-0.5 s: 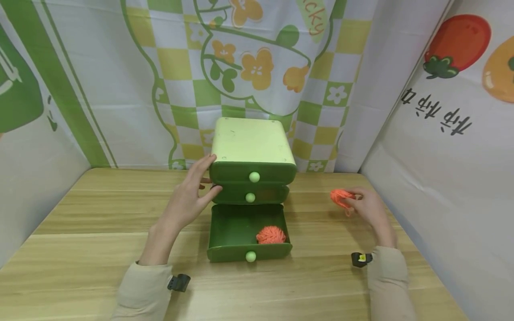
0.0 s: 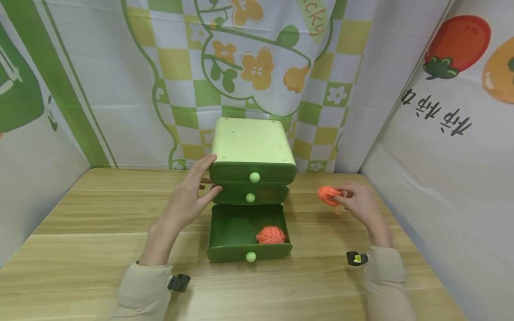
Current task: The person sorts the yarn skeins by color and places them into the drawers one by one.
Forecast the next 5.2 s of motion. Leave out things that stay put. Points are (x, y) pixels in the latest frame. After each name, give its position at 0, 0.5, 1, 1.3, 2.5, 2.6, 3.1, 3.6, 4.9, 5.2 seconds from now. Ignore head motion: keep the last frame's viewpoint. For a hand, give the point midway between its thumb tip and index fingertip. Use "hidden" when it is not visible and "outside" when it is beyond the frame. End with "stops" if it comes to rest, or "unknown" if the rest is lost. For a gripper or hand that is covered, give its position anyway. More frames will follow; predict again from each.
orange yarn skein: (329, 195) (314, 196) (299, 200) (289, 205) (270, 217) (270, 217) (249, 211) stops
right hand: (324, 193) (307, 195) (293, 200) (284, 202) (264, 214) (263, 213) (264, 213) (258, 222) (246, 260) (244, 264)

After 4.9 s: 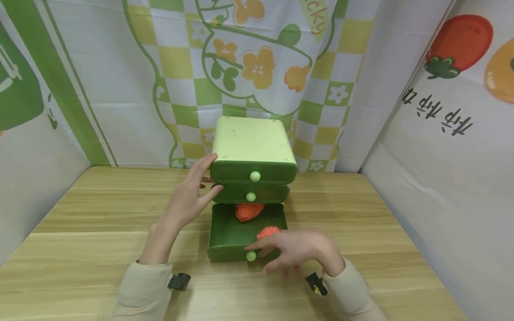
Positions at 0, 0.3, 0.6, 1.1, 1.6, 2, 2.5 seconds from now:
green drawer with round knob: (250, 238) (249, 238) (250, 236) (250, 230) (249, 225) (249, 218) (248, 212)
right hand: (247, 259) (245, 263) (245, 262) (246, 252) (245, 238) (244, 228) (249, 223)

